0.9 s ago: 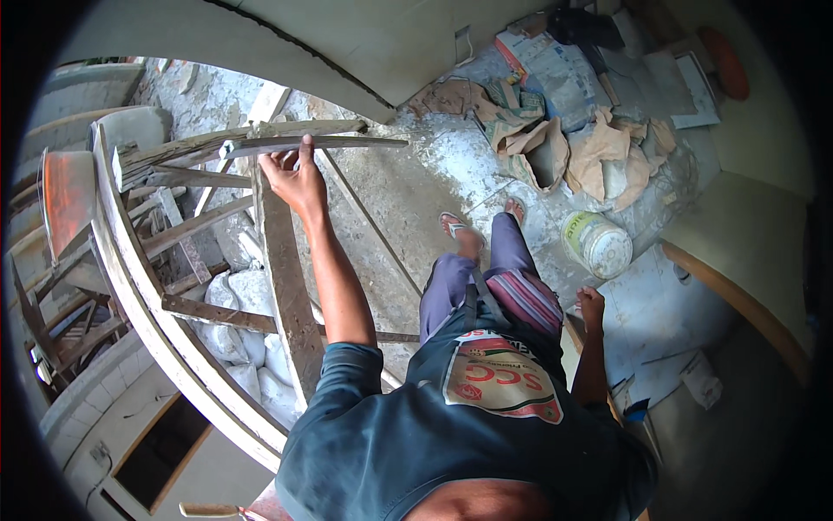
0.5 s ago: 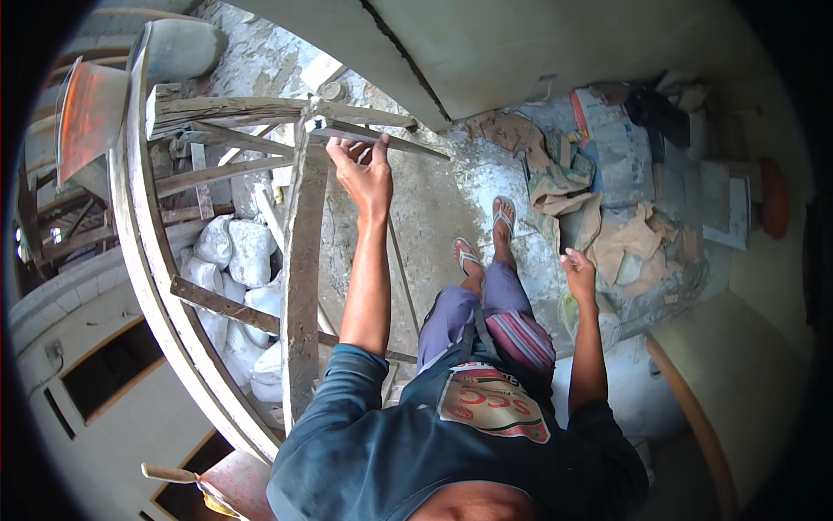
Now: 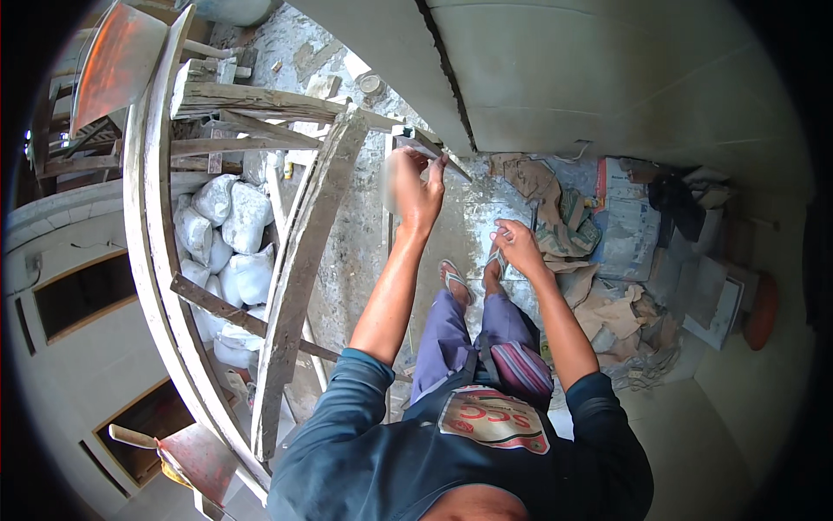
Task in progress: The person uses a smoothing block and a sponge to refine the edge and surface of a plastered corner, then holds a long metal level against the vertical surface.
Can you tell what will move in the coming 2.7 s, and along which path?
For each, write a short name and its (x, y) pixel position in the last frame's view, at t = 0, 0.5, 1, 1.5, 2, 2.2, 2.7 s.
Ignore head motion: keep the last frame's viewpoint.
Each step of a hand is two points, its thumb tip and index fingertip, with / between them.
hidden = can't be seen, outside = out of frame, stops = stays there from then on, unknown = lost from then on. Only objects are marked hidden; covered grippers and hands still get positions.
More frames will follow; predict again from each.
long metal level: (431, 148) (444, 141) (445, 138) (454, 142) (458, 124) (449, 129) (447, 121)
left hand: (442, 154)/(419, 147) (452, 146)/(434, 140) (453, 143)/(439, 139) (459, 140)/(445, 136) (468, 144)/(455, 141) (465, 142)/(451, 139) (464, 138)/(452, 135)
right hand: (494, 233)/(498, 219) (519, 235)/(523, 222) (489, 187)/(493, 178) (473, 161)/(472, 163) (475, 152)/(469, 148) stops

